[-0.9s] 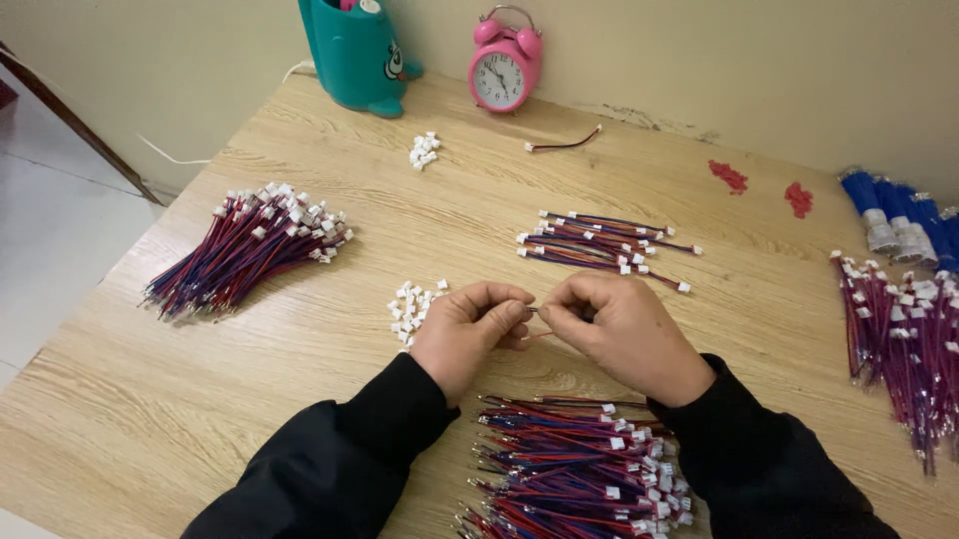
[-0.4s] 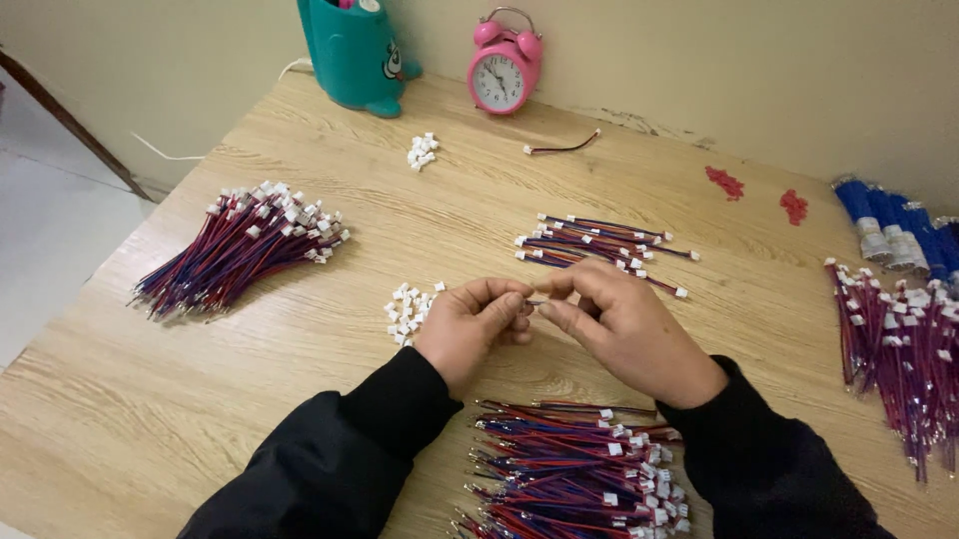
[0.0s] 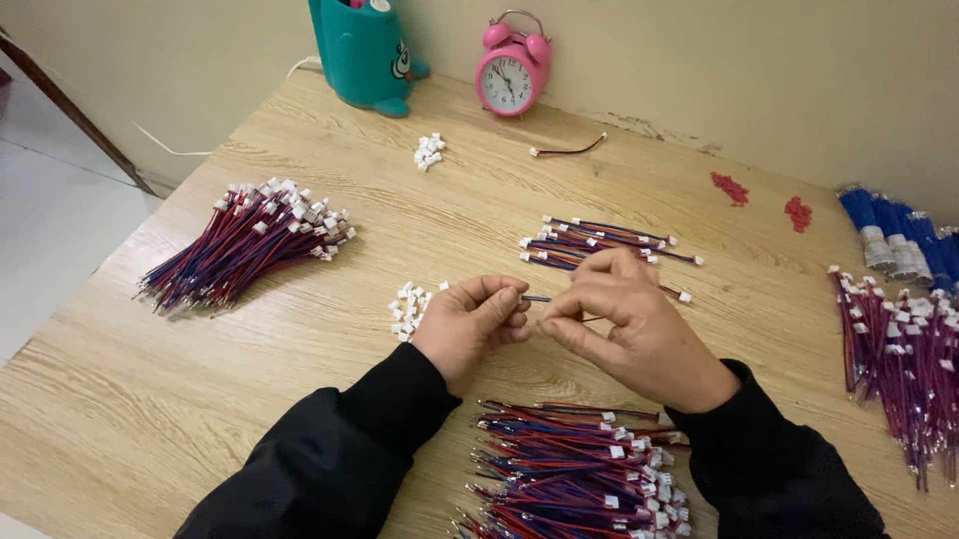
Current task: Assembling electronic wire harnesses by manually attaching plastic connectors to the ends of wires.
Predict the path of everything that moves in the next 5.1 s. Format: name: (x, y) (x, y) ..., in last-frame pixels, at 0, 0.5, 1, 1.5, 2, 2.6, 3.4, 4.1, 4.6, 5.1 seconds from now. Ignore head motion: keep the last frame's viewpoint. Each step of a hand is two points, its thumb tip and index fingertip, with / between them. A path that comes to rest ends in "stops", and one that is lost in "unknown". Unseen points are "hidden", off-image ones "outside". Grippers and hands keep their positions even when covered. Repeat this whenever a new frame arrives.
red and blue wire pair with white plug: (545, 301) (545, 301) (543, 304) (541, 303) (557, 291) (582, 321) hidden hidden hidden hidden
red and blue wire pair with white plug: (596, 407) (596, 407) (596, 407) (596, 407) (596, 407) (618, 405) (564, 302) (572, 324) (521, 314) (530, 308)
left hand: (515, 292)/(525, 289) (517, 297)/(528, 293) (520, 298)/(530, 294) (528, 301)/(534, 295) (523, 301)/(525, 274) (572, 383)/(586, 352) (523, 303)/(536, 268) (502, 318)/(510, 315) (511, 314)/(516, 310) (513, 307)/(513, 298)
right hand: (550, 322)/(549, 324) (553, 304)/(558, 309) (546, 306)/(552, 311) (541, 305)/(545, 309) (567, 294)/(562, 287) (650, 414)/(665, 409) (592, 308)/(596, 299) (625, 339)/(621, 314) (527, 315)/(521, 315) (539, 310)/(532, 315)

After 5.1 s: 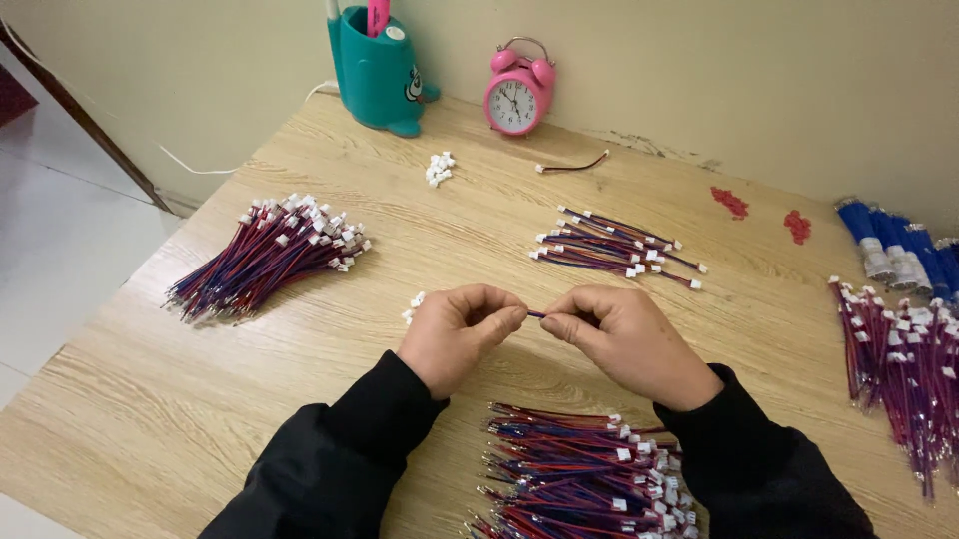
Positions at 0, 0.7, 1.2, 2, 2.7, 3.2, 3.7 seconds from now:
red and blue wire pair with white plug: (538, 314) (542, 306) (530, 311) (540, 323) (539, 325) (539, 324) (560, 312)
left hand: (521, 315)/(521, 307) (526, 309)/(526, 303) (516, 303)/(518, 290) (458, 297)/(457, 290) (458, 299)/(454, 293) (450, 298)/(446, 296) (523, 301)/(530, 294)
right hand: (547, 317)/(540, 322) (550, 304)/(545, 288) (538, 303)/(531, 306) (543, 321)/(539, 319) (543, 324)/(535, 325) (543, 325)/(535, 326) (559, 308)/(558, 310)

